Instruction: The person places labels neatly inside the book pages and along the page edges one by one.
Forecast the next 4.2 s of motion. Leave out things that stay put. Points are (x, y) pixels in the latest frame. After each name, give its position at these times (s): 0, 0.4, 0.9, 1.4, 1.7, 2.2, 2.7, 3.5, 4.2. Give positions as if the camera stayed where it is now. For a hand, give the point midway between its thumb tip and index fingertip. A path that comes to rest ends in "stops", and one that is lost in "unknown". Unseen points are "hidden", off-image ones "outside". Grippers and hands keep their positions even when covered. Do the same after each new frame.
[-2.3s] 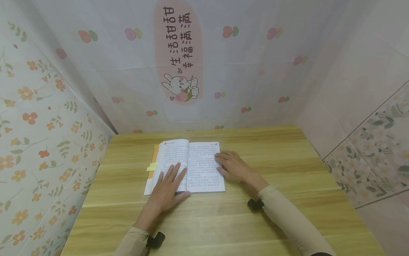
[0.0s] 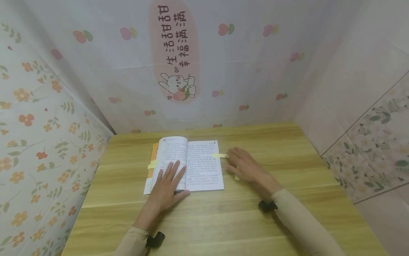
left hand: (189, 180) (188, 180) (184, 181) (180, 181) (177, 180) (172, 179) (169, 178) (165, 176) unknown
right hand: (229, 160) (233, 162) (232, 165) (232, 171) (233, 176) (236, 177) (241, 173) (246, 169) unknown

